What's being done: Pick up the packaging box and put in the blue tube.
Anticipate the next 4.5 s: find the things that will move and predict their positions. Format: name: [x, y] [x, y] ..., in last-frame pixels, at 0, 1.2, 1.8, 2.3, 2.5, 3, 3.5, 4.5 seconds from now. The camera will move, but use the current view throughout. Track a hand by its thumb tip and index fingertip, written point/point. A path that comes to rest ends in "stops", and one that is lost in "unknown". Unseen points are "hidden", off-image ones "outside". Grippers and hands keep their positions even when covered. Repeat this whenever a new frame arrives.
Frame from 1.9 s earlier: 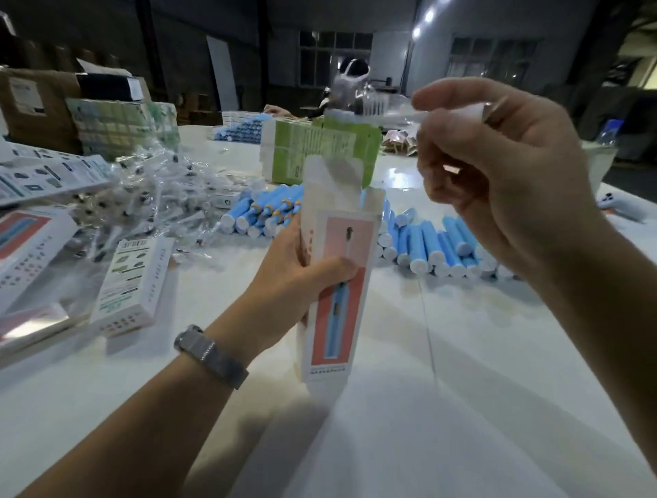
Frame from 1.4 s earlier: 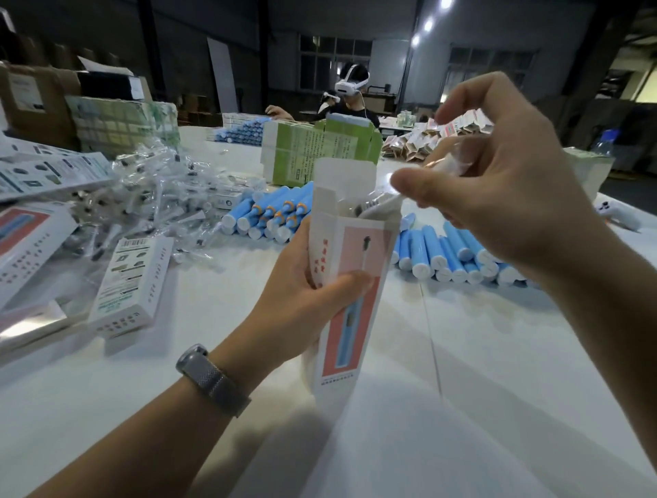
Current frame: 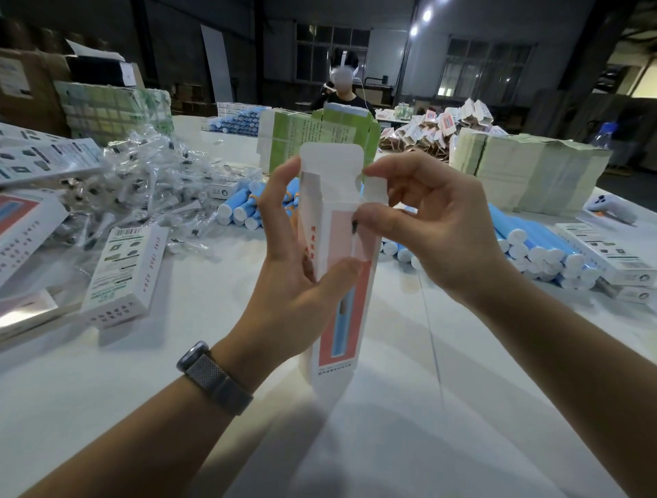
left hand: [352, 255]/[305, 158] [339, 223]/[347, 206] [335, 223]/[328, 185] [336, 221]/[340, 192] [339, 221]/[342, 200] [337, 216]/[340, 196] [344, 216]/[344, 178] [333, 211]/[337, 202]
right hand: [357, 209]/[365, 171] [357, 211]/[352, 198] [357, 214]/[366, 148] [356, 218]/[369, 211] [354, 224]/[370, 207] [352, 216]/[354, 207] [357, 196]/[358, 198] [359, 217]/[351, 196]

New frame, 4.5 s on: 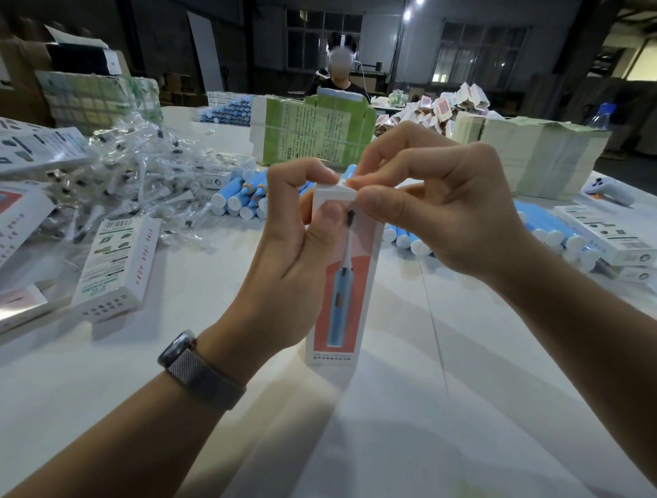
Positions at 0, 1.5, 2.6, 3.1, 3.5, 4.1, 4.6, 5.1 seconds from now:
white and pink toothbrush box: [343, 277] hidden outside stops
white and pink toothbrush box: [117, 265] hidden hidden [122, 247] [208, 192] [428, 278] [431, 280] [424, 276]

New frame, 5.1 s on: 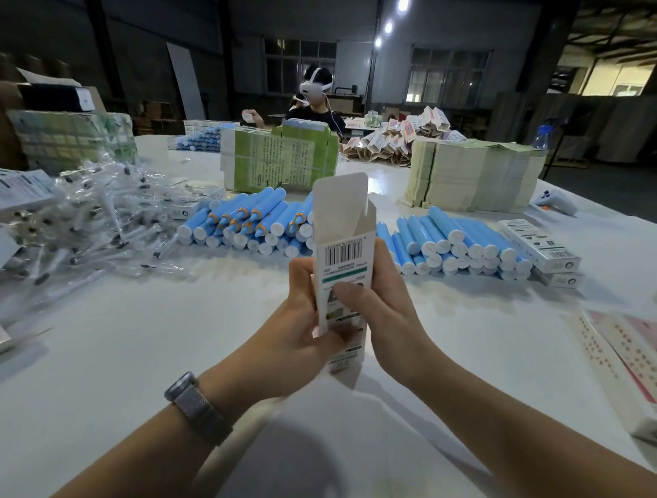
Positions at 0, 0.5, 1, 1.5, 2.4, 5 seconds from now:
white and pink toothbrush box: [344, 298] [331, 298] [326, 302] [315, 294] [330, 303] [169, 307]
blue toothbrush handle tube: hidden hidden [394, 252] [387, 167] [366, 131] hidden
left hand: [356, 324]/[343, 267] [340, 328]/[340, 263] [332, 335]/[347, 283] [327, 279]/[336, 253] [347, 287]/[353, 257] [180, 300]/[220, 270]
right hand: [337, 290]/[336, 250] [386, 236]/[384, 221] [388, 247]/[393, 244] [377, 170]/[371, 163] [353, 190]/[379, 56] [215, 250]/[207, 235]

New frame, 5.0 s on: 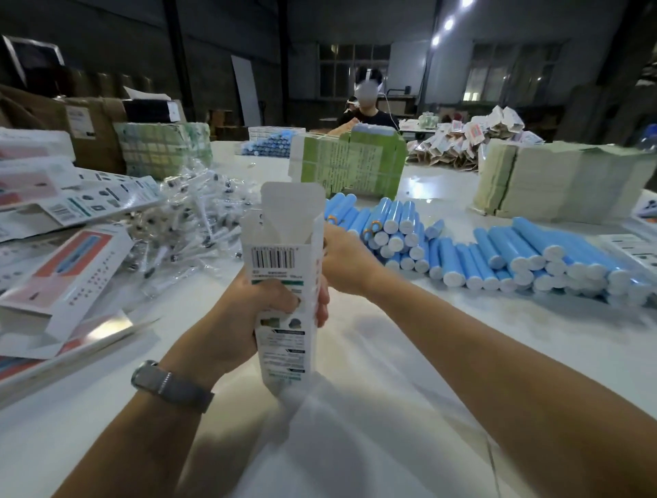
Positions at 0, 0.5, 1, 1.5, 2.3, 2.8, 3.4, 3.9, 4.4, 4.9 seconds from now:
white and pink toothbrush box: [284, 313] [424, 330] [424, 330] [421, 328] [416, 321] [418, 323] [413, 320] [412, 322] [410, 321] [416, 319]
left hand: [295, 307]/[329, 279] [440, 328]/[455, 306] [442, 316]/[453, 293] [432, 303]/[437, 267] [430, 293]/[425, 233] [414, 258]/[429, 237] [401, 255]/[397, 228] [407, 254]/[408, 215] [407, 254]/[410, 202] [425, 267]/[408, 198]
right hand: [303, 255]/[295, 240] [577, 117]/[592, 52] [426, 228]/[414, 223] [422, 241]/[424, 216] [415, 244]/[427, 219] [419, 247]/[444, 230] [415, 244]/[430, 214] [411, 250]/[420, 241] [427, 240]/[411, 246] [427, 222]/[427, 223]

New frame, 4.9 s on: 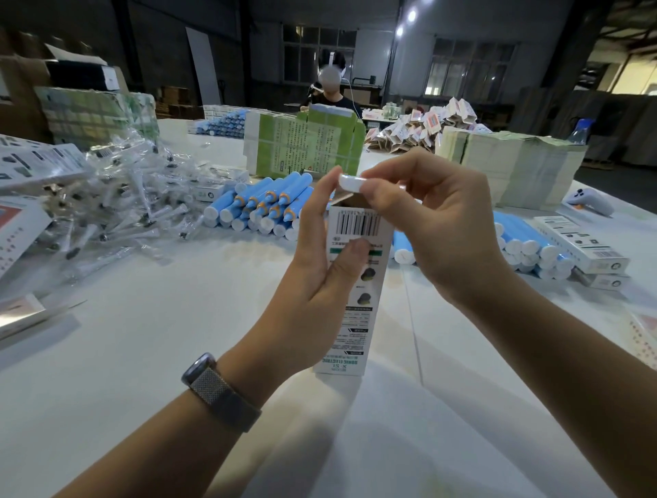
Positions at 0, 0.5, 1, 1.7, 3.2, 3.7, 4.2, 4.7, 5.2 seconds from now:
white and pink toothbrush box: [352, 287] [353, 288] [351, 289] [349, 291] hidden hidden outside hidden hidden
white and pink toothbrush box: [18, 226] [18, 226] [18, 226] [18, 226] [18, 226] [18, 226] [18, 226] [18, 226] outside
left hand: [362, 234]/[343, 160] [361, 238]/[359, 180] [357, 238]/[355, 179] [350, 242]/[346, 206] unknown
right hand: [364, 187]/[363, 187] [371, 198]/[364, 200] [363, 195]/[367, 195] [361, 205]/[351, 177] unknown

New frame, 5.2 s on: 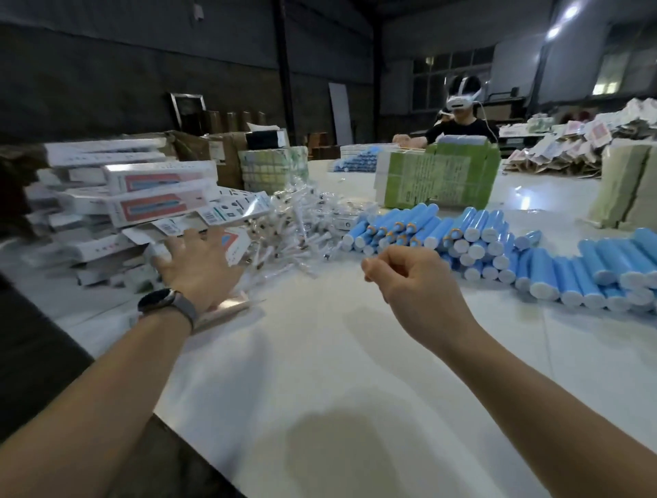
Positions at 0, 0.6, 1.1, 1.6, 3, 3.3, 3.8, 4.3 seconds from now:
white and pink toothbrush box: [221, 249] [390, 250] [485, 284] [496, 292] [479, 276] [481, 270] [476, 279] [467, 284]
blue toothbrush handle tube: hidden hidden hidden hidden [546, 206] [579, 94] [511, 151] [483, 198]
left hand: [239, 267]/[215, 239] [395, 240]/[394, 221] [420, 220]/[490, 255] [509, 284]/[496, 249] [477, 265]/[472, 242] [483, 266]/[469, 247] [480, 265]/[474, 243] [478, 264]/[466, 248]
right hand: [368, 260]/[376, 286] [412, 264]/[399, 214] [456, 335]/[439, 264] [446, 315]/[446, 273] [536, 215]/[556, 203] [556, 142]/[542, 123] [486, 209]/[532, 85] [465, 216]/[487, 166]

